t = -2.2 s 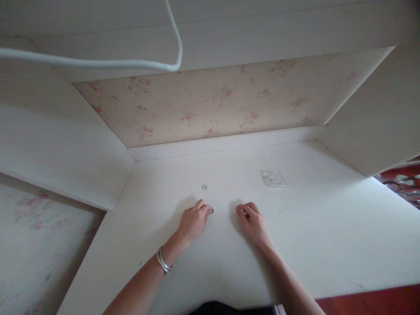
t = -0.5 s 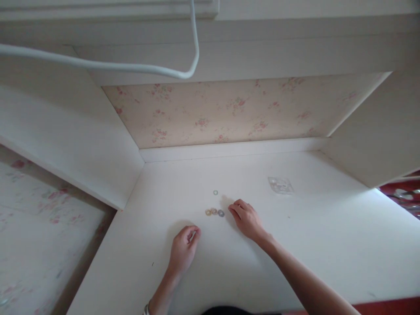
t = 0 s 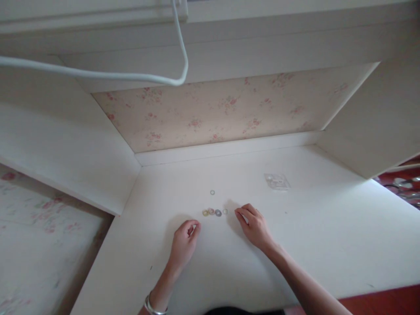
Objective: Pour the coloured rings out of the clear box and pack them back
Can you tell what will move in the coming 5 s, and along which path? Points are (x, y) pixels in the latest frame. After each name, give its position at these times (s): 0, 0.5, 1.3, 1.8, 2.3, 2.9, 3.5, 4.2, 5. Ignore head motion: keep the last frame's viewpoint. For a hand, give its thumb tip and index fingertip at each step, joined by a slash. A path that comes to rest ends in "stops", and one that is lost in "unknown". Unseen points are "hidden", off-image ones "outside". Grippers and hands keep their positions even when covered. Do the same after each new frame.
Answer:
pale green ring: (213, 192) (212, 192) (226, 210) (225, 211) (225, 211) (225, 211) hidden hidden hidden
pale green ring: hidden hidden (212, 193) (212, 193) (212, 193) (212, 193) (218, 196) (224, 211) (224, 212)
left hand: (200, 224)/(200, 224) (214, 194)/(214, 194) (227, 209)/(227, 211) (211, 203)/(212, 203) (190, 218)/(192, 217) stops
right hand: (238, 214)/(234, 213) (245, 221)/(239, 220) (246, 220)/(240, 220) (243, 220)/(239, 219) (228, 213)/(225, 214) (223, 202)/(221, 201) (220, 196)/(220, 200) (225, 214)/(224, 215) (234, 206)/(232, 207)

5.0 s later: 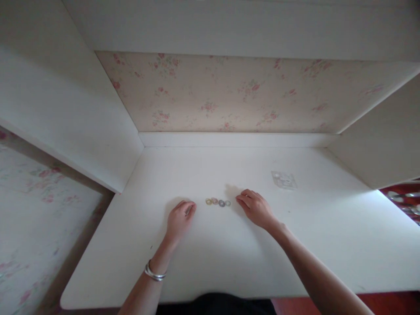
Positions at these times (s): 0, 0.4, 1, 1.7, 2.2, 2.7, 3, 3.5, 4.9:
clear plastic compartment box: (284, 181) (289, 181) (253, 175) (213, 182) stops
clear plastic box lid: (284, 179) (289, 179) (253, 173) (214, 180) (215, 180) (239, 178) (252, 184) (266, 191) (265, 191)
left hand: (194, 206)/(196, 206) (195, 207)/(197, 206) (198, 200)/(200, 199) (213, 192)/(208, 172) (213, 190)/(208, 171) (213, 192)/(209, 174) (212, 193)/(210, 175) (208, 189)/(206, 179) (209, 190)/(210, 189)
right hand: (241, 199)/(238, 200) (280, 181)/(291, 174) (247, 178)/(254, 168) (214, 186)/(217, 178) (214, 186)/(216, 182) (251, 174)/(245, 178) (263, 182)/(257, 189) (278, 190)/(273, 193) (276, 194)/(273, 193)

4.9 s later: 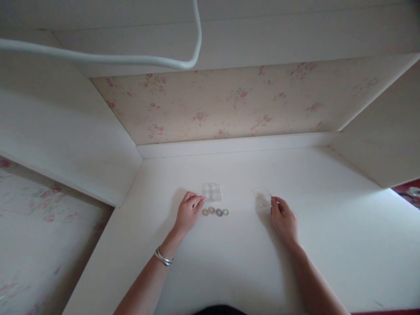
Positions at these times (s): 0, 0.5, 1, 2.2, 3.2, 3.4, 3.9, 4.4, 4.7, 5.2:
yellow ring: (205, 212) (205, 212) (207, 213) (209, 204) (208, 188) (208, 188) (208, 188) (208, 188) hidden hidden
yellow ring: hidden hidden hidden (205, 214) (205, 214) (205, 214) (207, 214) (203, 209) (207, 188) (208, 189)
left hand: (203, 201)/(205, 199) (200, 193)/(202, 191) (188, 219)/(191, 216) (189, 221)/(193, 220) (194, 221)/(198, 221) (202, 221)/(206, 217) (207, 218)/(209, 217) (205, 210)/(207, 212) (208, 190)/(210, 190) (190, 209)/(192, 208)
right hand: (273, 201)/(271, 199) (273, 203)/(270, 201) (210, 221)/(208, 220) (206, 207)/(205, 208) (238, 210)/(236, 210) (241, 214)/(238, 212) (242, 213)/(239, 212) (244, 211)/(240, 211) (245, 210)/(241, 211) (237, 214)/(233, 215)

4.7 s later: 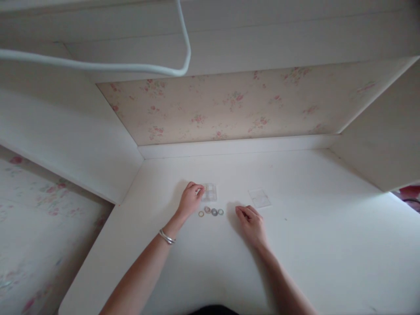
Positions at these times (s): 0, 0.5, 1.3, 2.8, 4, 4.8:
yellow ring: (201, 214) (201, 214) (199, 213) (203, 188) hidden hidden
yellow ring: hidden hidden hidden (202, 214) (204, 188) (204, 188)
left hand: (204, 189)/(205, 190) (185, 207)/(187, 206) (180, 216)/(184, 213) (199, 216)/(202, 218) (198, 211)/(200, 212) (201, 230)/(204, 233)
right hand: (238, 209)/(235, 211) (230, 213)/(228, 214) (202, 213)/(200, 215) (230, 208)/(228, 209) (230, 211)/(227, 211) (206, 213)/(205, 213)

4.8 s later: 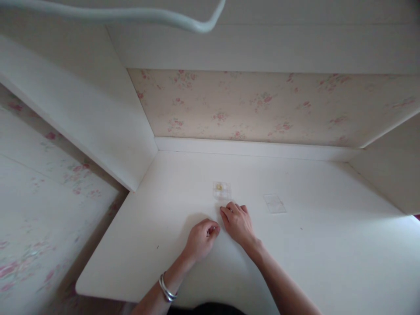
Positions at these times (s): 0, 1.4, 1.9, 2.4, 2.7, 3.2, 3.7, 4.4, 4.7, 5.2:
pink ring: (220, 208) (218, 194) hidden hidden hidden hidden hidden hidden hidden hidden
pink ring: hidden (221, 209) (223, 208) (221, 197) (221, 195) (221, 195) hidden hidden hidden hidden
pink ring: hidden hidden hidden (225, 208) (225, 208) (223, 209) (219, 210) (221, 195) stops
left hand: (218, 228)/(220, 231) (218, 224)/(221, 227) (223, 213)/(224, 213) (221, 199)/(222, 199) (219, 196)/(220, 198) (211, 218)/(213, 221) (210, 219)/(212, 221) (209, 221)/(212, 222) (208, 220)/(211, 223) (218, 215)/(220, 213)
right hand: (223, 211)/(220, 211) (243, 211)/(239, 210) (246, 214)/(242, 212) (248, 213)/(243, 212) (248, 214)/(243, 213) (226, 212)/(224, 212) (220, 213)/(221, 217) (222, 196)/(220, 196) (229, 193)/(227, 194) (247, 214)/(243, 214)

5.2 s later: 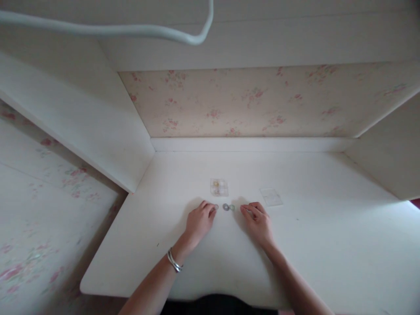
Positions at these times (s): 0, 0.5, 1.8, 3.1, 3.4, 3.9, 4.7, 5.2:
pink ring: (216, 207) (219, 206) (218, 191) hidden hidden hidden hidden hidden
pink ring: hidden hidden (219, 205) (218, 192) (216, 191) (216, 191) hidden hidden
pink ring: hidden hidden (215, 208) (215, 208) (215, 208) (216, 207) (218, 190) (218, 191)
left hand: (215, 211)/(217, 209) (218, 210)/(219, 209) (209, 202)/(210, 201) (206, 212)/(209, 213) (206, 212)/(209, 213) (214, 209)/(216, 209) (218, 190)/(219, 191) (213, 209)/(215, 209)
right hand: (243, 209)/(240, 208) (244, 208)/(241, 208) (240, 210)/(236, 210) (218, 194)/(216, 194) (223, 191)/(221, 192) (242, 208)/(239, 208) (247, 205)/(242, 206) (238, 210)/(234, 209)

